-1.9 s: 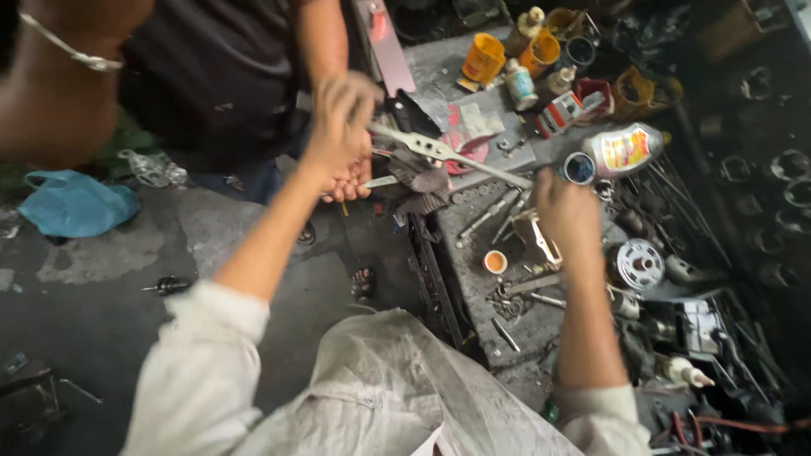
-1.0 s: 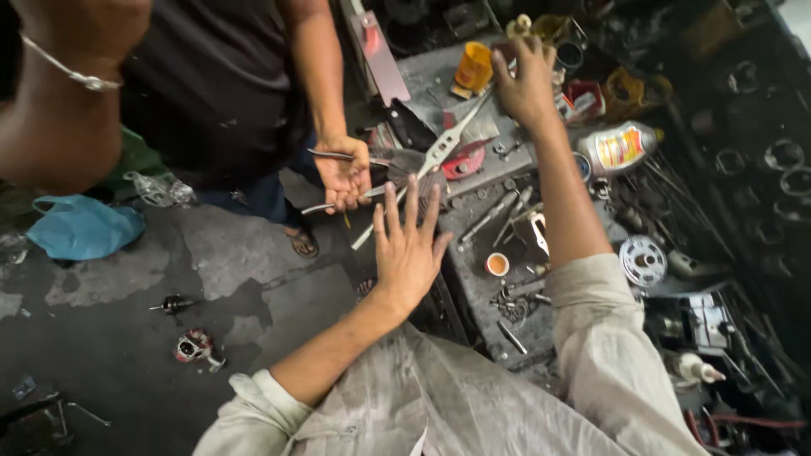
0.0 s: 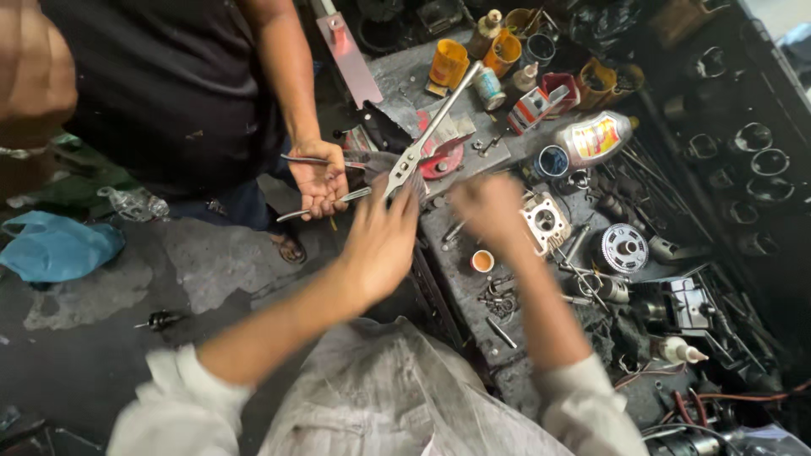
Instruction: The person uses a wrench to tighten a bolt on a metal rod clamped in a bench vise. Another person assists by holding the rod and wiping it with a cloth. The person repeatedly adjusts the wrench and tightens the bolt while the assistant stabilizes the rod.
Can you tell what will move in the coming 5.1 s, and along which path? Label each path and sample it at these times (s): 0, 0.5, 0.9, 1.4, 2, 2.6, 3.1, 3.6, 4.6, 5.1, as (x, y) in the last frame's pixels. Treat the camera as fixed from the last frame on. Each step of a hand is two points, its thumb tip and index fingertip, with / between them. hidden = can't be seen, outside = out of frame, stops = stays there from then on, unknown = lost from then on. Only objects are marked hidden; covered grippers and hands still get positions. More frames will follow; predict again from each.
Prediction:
long silver two-handled tap wrench: (405, 165) (395, 158) (419, 149) (416, 147) (410, 169) (405, 164) (401, 150) (408, 162) (407, 171) (409, 160)
left hand: (401, 235)/(410, 192) (358, 154)/(351, 132) (516, 65)/(527, 91) (393, 220)/(375, 187) (420, 66)/(436, 56) (384, 234)/(390, 184) (359, 74)/(367, 52) (490, 134)/(513, 94) (457, 51)/(476, 56) (406, 227)/(408, 176)
right hand: (453, 188)/(460, 192) (498, 146)/(506, 160) (341, 226)/(350, 256) (457, 54)/(467, 41) (439, 282)/(439, 281) (473, 136)/(480, 141) (492, 208)/(503, 241) (352, 248)/(362, 251) (386, 269)/(378, 277) (474, 194)/(459, 183)

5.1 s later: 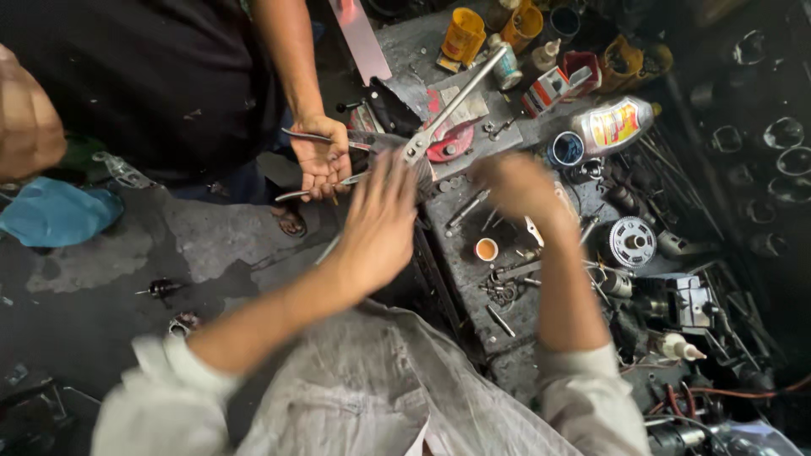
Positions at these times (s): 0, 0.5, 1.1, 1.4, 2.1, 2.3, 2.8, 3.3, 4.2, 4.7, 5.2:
long silver two-handled tap wrench: (417, 144) (403, 138) (413, 128) (413, 131) (421, 131) (418, 124) (417, 114) (417, 118) (429, 136) (430, 150) (413, 153)
left hand: (411, 216)/(416, 162) (342, 107)/(348, 88) (426, 24)/(432, 20) outside (465, 32)/(466, 4) (432, 166)/(425, 136) (418, 206)/(396, 179) (385, 192)/(372, 174) (349, 90)/(342, 81) outside/(357, 9) unknown
right hand: (483, 182)/(468, 169) (518, 165)/(525, 167) (434, 231)/(452, 262) (423, 194)/(414, 208) (418, 197)/(415, 188) (457, 157)/(461, 139) (419, 90)/(411, 42) (427, 98)/(445, 54) (482, 141)/(521, 128) (475, 195)/(467, 203) (369, 202)/(364, 202)

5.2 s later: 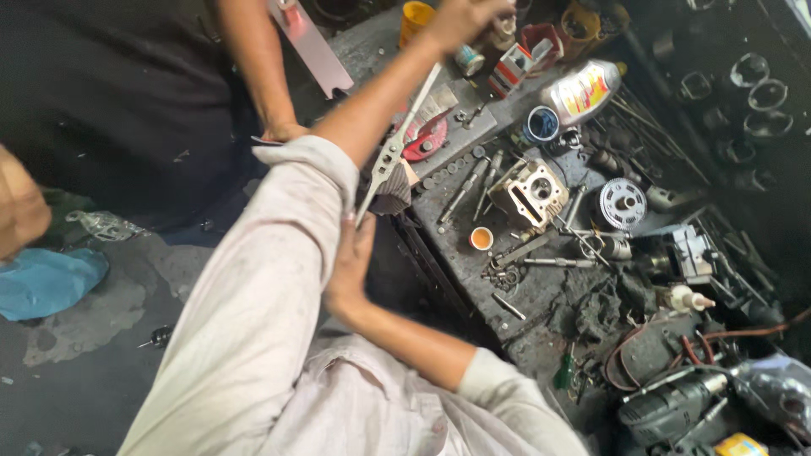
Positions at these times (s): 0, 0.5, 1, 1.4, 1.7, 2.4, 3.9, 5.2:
long silver two-handled tap wrench: (388, 157) (387, 158) (380, 150) (375, 142) (377, 142) (393, 143) (398, 143) (392, 131)
right hand: (353, 215)/(348, 215) (428, 174)/(425, 174) (410, 79)/(422, 58) (455, 157)/(480, 152) (435, 181)/(427, 181) (383, 193)/(372, 181) (434, 150)/(473, 141) outside

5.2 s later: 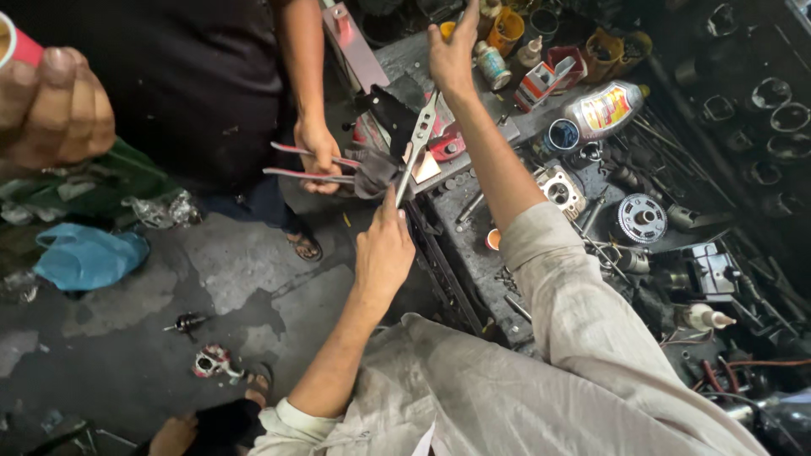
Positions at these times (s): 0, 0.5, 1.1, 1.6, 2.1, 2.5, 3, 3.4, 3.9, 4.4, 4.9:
left hand: (403, 214)/(389, 185) (390, 216)/(383, 188) (381, 219)/(385, 200) (383, 220)/(383, 198) (359, 209)/(363, 190) (358, 208)/(355, 182) (374, 212)/(363, 180) (381, 215)/(371, 183) (382, 216)/(374, 186) stops
right hand: (424, 9)/outside (488, 158)/(495, 140) (456, 244)/(451, 238) (431, 260)/(424, 257) (417, 268)/(409, 267) (417, 258)/(409, 237) (408, 236)/(395, 230) (403, 234)/(392, 230) (405, 243)/(395, 242) (403, 248)/(392, 246) (400, 251)/(390, 251)

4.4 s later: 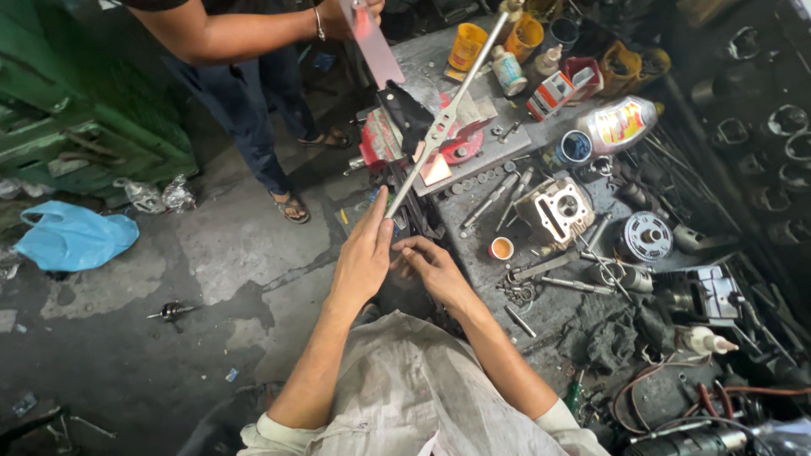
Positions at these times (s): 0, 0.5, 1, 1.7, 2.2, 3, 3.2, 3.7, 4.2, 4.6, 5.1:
long silver two-handled tap wrench: (441, 127) (441, 126) (440, 127) (439, 128) (440, 125) (440, 125) (440, 124) (438, 123) (433, 121) (433, 123) (423, 125)
left hand: (388, 220)/(382, 188) (385, 221)/(381, 188) (387, 219)/(383, 188) (387, 218)/(384, 188) (380, 215)/(369, 180) (383, 215)/(376, 182) (383, 216)/(379, 187) (388, 220)/(387, 208) (384, 220)/(382, 195) (392, 162)/(403, 144) (450, 99)/(451, 90)
right hand: (405, 251)/(394, 248) (402, 254)/(391, 252) (404, 256)/(393, 255) (404, 261)/(392, 260) (405, 260)/(394, 260) (408, 260)/(396, 260) (408, 261)/(396, 261) (406, 261)/(395, 261) (416, 239)/(393, 246) (404, 192)/(371, 199) (398, 192)/(375, 205)

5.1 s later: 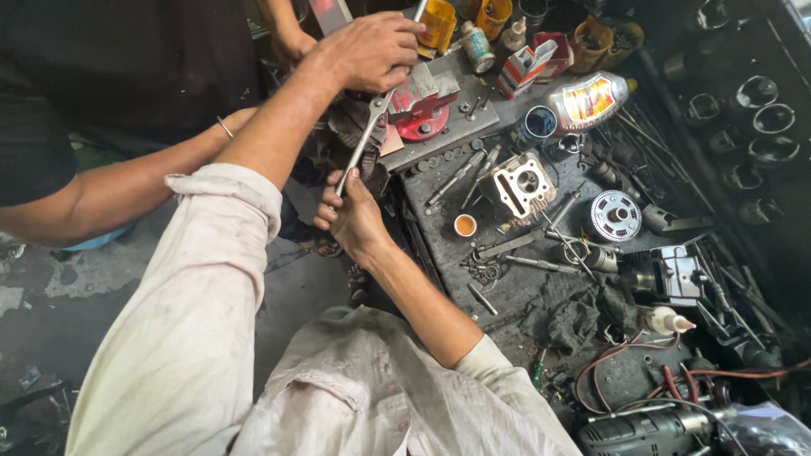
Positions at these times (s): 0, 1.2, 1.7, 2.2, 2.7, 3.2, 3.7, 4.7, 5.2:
long silver two-handled tap wrench: (381, 101) (379, 101) (389, 119) (391, 118) (406, 107) (388, 120) (402, 110) (419, 118) (394, 114)
left hand: (409, 75)/(411, 66) (368, 72)/(360, 73) (389, 179)/(383, 140) (378, 51)/(380, 36) (347, 134)/(333, 143) (414, 281)/(414, 276) (386, 259)/(391, 260) (412, 136)/(402, 122) (410, 138)/(402, 127)
right hand: (356, 169)/(334, 182) (443, 130)/(442, 160) outside (396, 181)/(412, 151) (505, 15)/(507, 1) (308, 234)/(338, 219) (355, 61)/(359, 51) (439, 108)/(478, 141) (355, 164)/(329, 137)

